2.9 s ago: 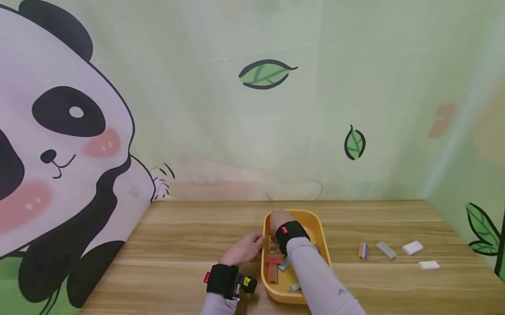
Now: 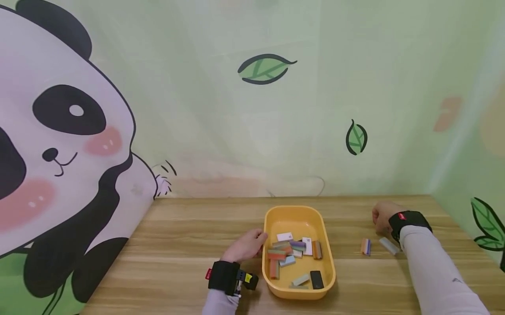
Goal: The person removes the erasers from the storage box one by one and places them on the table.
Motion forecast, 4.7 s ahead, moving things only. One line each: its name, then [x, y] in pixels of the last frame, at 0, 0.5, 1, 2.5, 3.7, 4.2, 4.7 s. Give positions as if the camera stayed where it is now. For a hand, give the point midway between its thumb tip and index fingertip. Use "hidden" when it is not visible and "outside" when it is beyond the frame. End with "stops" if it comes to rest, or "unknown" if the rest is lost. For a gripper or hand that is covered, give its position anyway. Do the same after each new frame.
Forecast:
blue and green striped eraser: [298, 246] [298, 246] [298, 246] hidden [331, 221] [387, 227] [382, 250]
right hand: [366, 223] [366, 223] [357, 200] [288, 243] [319, 218] [371, 224] [368, 244]

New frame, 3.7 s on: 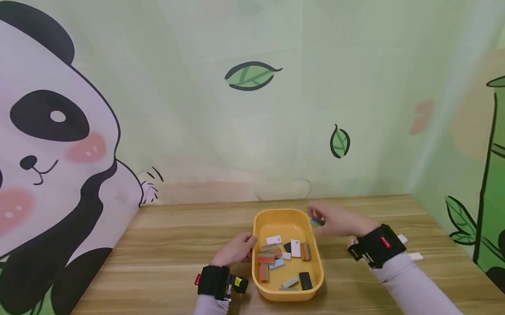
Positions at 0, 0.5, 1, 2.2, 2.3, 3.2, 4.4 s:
blue and green striped eraser: [317, 221] [370, 226] [366, 249] [367, 257] stops
right hand: [306, 220] [356, 224] [353, 243] [347, 227] [343, 224] [288, 244] [265, 233]

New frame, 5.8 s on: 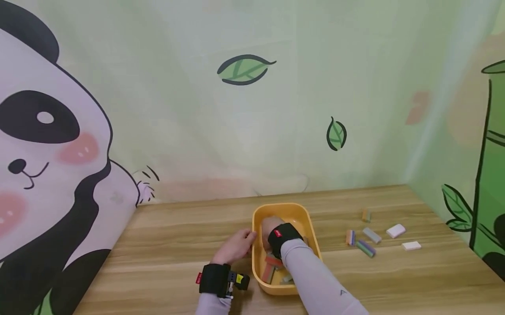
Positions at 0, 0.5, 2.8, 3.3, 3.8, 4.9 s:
right hand: [266, 237] [266, 240] [326, 212] [324, 213] [324, 216] [303, 211]

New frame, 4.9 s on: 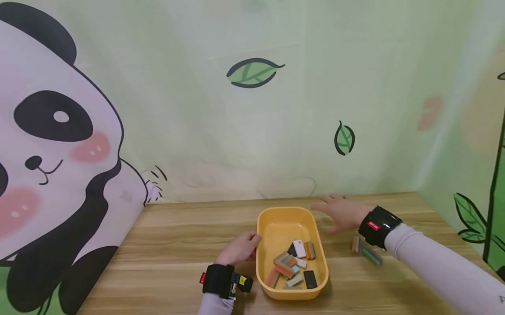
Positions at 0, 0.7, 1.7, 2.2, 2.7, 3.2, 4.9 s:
black phone-shaped eraser: [310, 279] [310, 279] [308, 276] [307, 273] [307, 271] [306, 267] hidden
right hand: [308, 215] [294, 229] [297, 273] [297, 271] [297, 269] [294, 264] unknown

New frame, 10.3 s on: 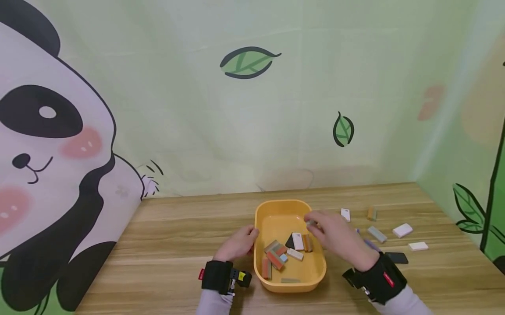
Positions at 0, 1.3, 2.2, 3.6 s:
gray and white eraser: [311, 224] hidden hidden [339, 238]
right hand: [299, 219] [323, 232] [322, 224] [281, 267]

